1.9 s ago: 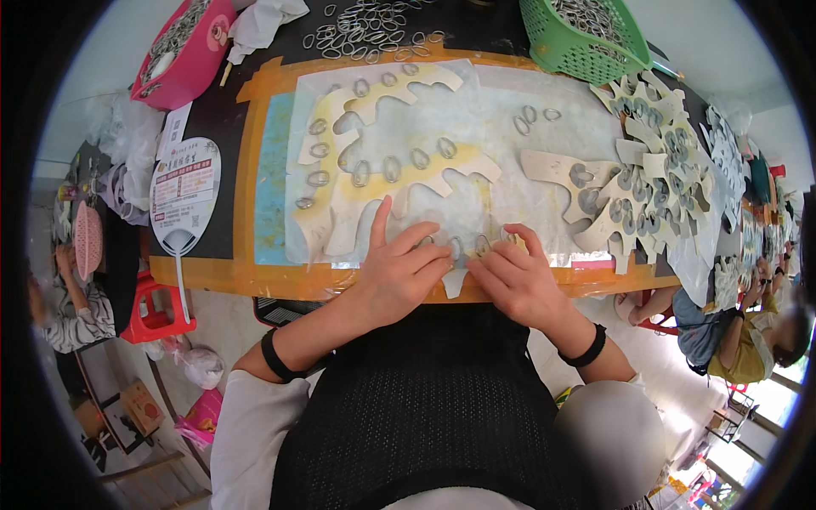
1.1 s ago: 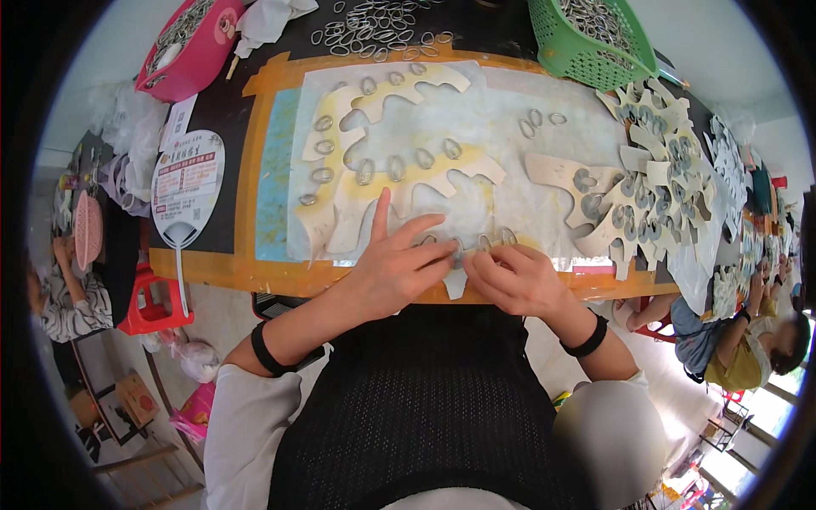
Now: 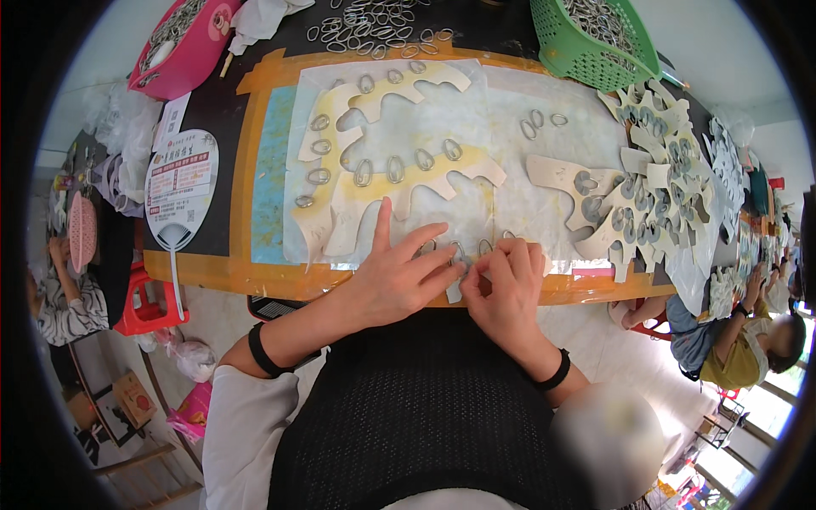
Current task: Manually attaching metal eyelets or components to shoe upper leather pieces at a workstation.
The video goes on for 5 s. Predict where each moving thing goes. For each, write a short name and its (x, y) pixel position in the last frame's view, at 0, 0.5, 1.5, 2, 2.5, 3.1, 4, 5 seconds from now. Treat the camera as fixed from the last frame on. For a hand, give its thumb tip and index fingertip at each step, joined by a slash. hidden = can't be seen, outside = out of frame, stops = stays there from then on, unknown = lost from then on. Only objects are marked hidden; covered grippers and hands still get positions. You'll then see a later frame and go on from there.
cream leather shoe upper with metal rings: (462, 268) (462, 269) (454, 266) (454, 267) (455, 256) (441, 228) (424, 230) (400, 210)
left hand: (441, 280)/(456, 267) (441, 275)/(452, 263) (432, 275)/(437, 261) (426, 293)/(435, 276) (425, 289)/(440, 266) (425, 264)/(416, 239) (426, 246)/(429, 217) (412, 231)/(418, 217)
right hand: (482, 269)/(486, 262) (482, 275)/(475, 255) (473, 274)/(464, 256) (472, 294)/(471, 280) (471, 241)/(470, 216) (458, 222)/(471, 163) (455, 236)/(468, 179) (446, 239)/(448, 224)

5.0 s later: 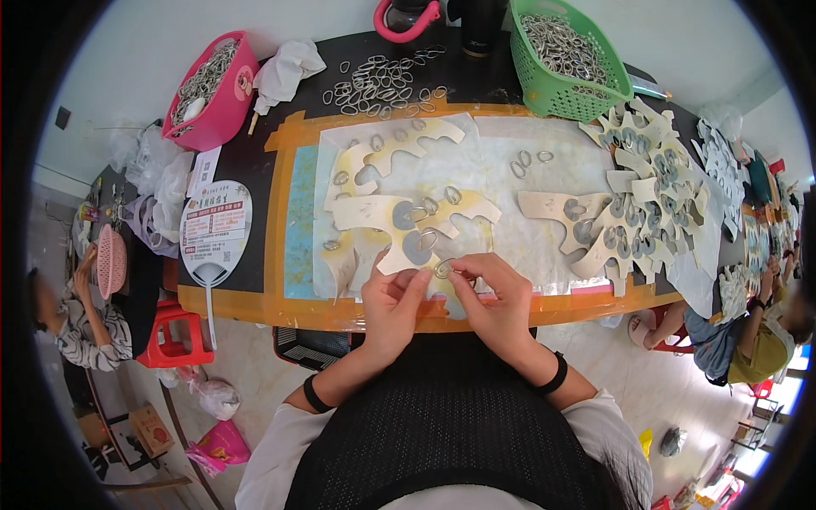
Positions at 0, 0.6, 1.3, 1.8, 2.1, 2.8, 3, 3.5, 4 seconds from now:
cream leather shoe upper with metal rings: (416, 251) (416, 259) (461, 292) (452, 293) (466, 289) (480, 295) stops
left hand: (427, 269)/(432, 257) (434, 282)/(411, 241) (439, 318)/(448, 284) (432, 308)/(432, 254) (475, 294)/(473, 246) (472, 295)/(476, 294) (472, 295)/(476, 292) (470, 300)/(479, 292) (469, 287)/(468, 283)
right hand: (457, 273)/(458, 260) (455, 277)/(457, 269) (492, 285)/(489, 278) (497, 281)/(492, 278) (494, 284)/(490, 279) (504, 293)/(494, 281) (509, 301)/(504, 287) (507, 307)/(502, 294) (500, 315)/(484, 288)

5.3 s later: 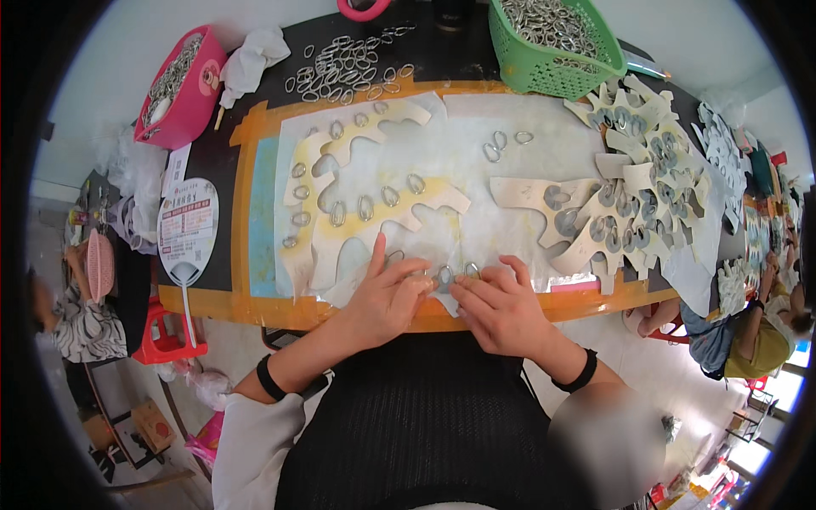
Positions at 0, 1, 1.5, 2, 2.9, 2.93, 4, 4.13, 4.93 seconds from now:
cream leather shoe upper with metal rings: (440, 286) (425, 275) (428, 233) (422, 239) (403, 250) (404, 251) (400, 240) (401, 242) (415, 252)
left hand: (424, 289)/(426, 286) (432, 310)/(441, 293) (416, 295)/(409, 276) (427, 281)/(410, 282) (404, 266)/(404, 275) (404, 265)/(404, 274) (416, 269)/(420, 253) (415, 274)/(416, 254) (472, 290)/(481, 255)
right hand: (470, 311)/(459, 287) (452, 283)/(447, 267) (448, 247)/(449, 199) (430, 266)/(440, 262) (424, 281)/(422, 280) (421, 282)/(420, 279) (438, 274)/(441, 257) (438, 275)/(442, 257) (487, 277)/(487, 272)

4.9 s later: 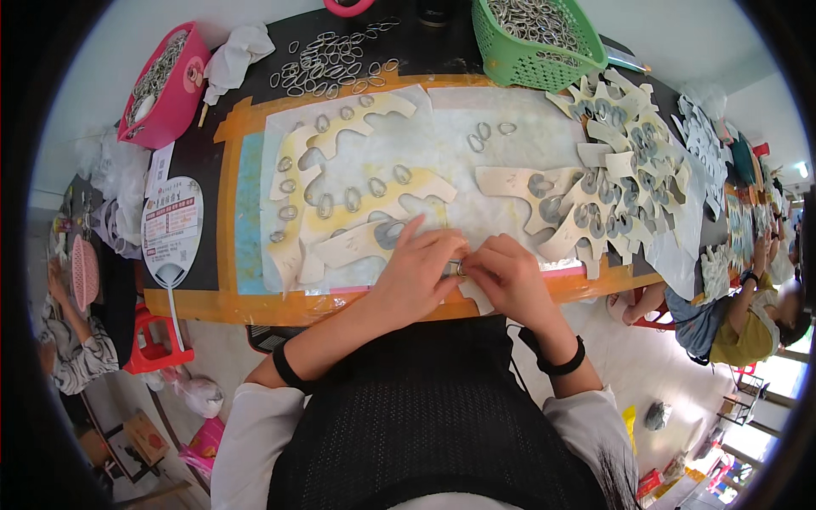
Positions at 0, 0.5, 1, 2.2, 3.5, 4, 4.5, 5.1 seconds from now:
cream leather shoe upper with metal rings: (402, 245) (409, 251) (414, 249) (394, 240) (409, 253) (412, 252) (460, 279) (433, 290)
left hand: (459, 281)/(467, 245) (452, 279)/(456, 275) (450, 284)/(457, 277) (447, 279)/(467, 267) (433, 294)/(448, 276) (437, 290)/(445, 273) (447, 278)/(434, 277) (423, 284)/(412, 287)
right hand: (474, 268)/(474, 262) (488, 278)/(477, 264) (501, 276)/(487, 259) (479, 293)/(472, 276) (472, 302)/(471, 281) (486, 270)/(495, 251) (470, 274)/(476, 261) (458, 270)/(443, 271)

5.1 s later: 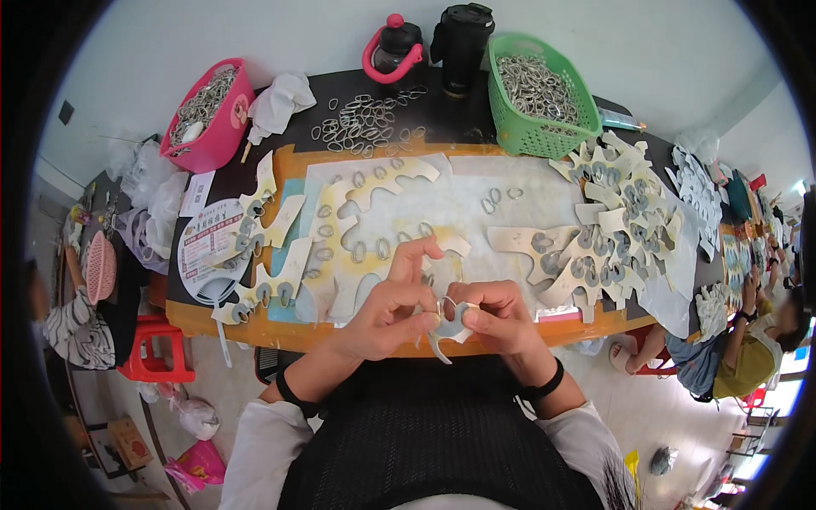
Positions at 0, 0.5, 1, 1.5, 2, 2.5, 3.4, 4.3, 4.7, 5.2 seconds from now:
cream leather shoe upper with metal rings: (449, 325) (452, 287) (442, 292) (443, 298) (533, 273) (553, 245) (553, 231) stops
cream leather shoe upper with metal rings: (394, 259) (394, 259) (394, 259) (394, 259) (394, 259) (394, 259) (394, 259) (411, 271) (438, 306) (422, 294)
cream leather shoe upper with metal rings: (331, 242) (331, 242) (331, 242) (331, 242) (331, 242) (331, 242) (331, 242) (359, 230) (393, 258) (390, 263)
left hand: (438, 324)/(429, 327) (432, 296)/(433, 284) (430, 286)/(430, 269) (444, 307)/(437, 309) (429, 315)/(426, 292) (342, 307)/(324, 290) (337, 291)/(325, 274) (363, 271)/(354, 255) (390, 302)/(385, 285) (383, 303)/(380, 279)
right hand: (469, 313)/(455, 314) (465, 287)/(454, 268) (457, 289)/(449, 275) (470, 288)/(448, 284) (582, 249)/(634, 217) (581, 256)/(601, 229) (435, 317)/(430, 297) (481, 281)/(483, 260) (510, 300)/(520, 282) (422, 293)/(411, 273)

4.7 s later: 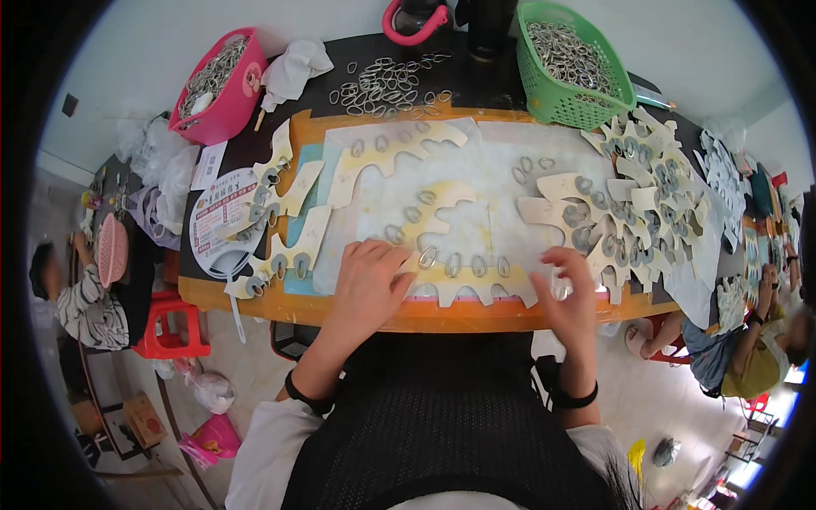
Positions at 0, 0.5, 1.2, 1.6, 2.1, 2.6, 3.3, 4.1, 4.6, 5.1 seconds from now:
cream leather shoe upper with metal rings: (464, 278) (448, 264) (439, 277) (436, 284) (433, 292) (433, 285) (442, 281) (448, 280) stops
left hand: (412, 272)/(407, 254) (405, 273)/(402, 247) (410, 287)/(408, 274) (412, 292)/(408, 273) (428, 313)/(414, 289) (428, 309)/(421, 273) (433, 302)/(432, 299) (426, 304)/(426, 300) (426, 304)/(429, 294) (419, 306)/(429, 294)
right hand: (536, 275)/(548, 256) (446, 263)/(435, 242) (446, 267)/(441, 253) (439, 272)/(434, 266) (444, 291)/(443, 283) (451, 291)/(447, 287) (456, 303)/(441, 287) (462, 313)/(446, 291) (457, 313)/(446, 291) (464, 312)/(449, 291)

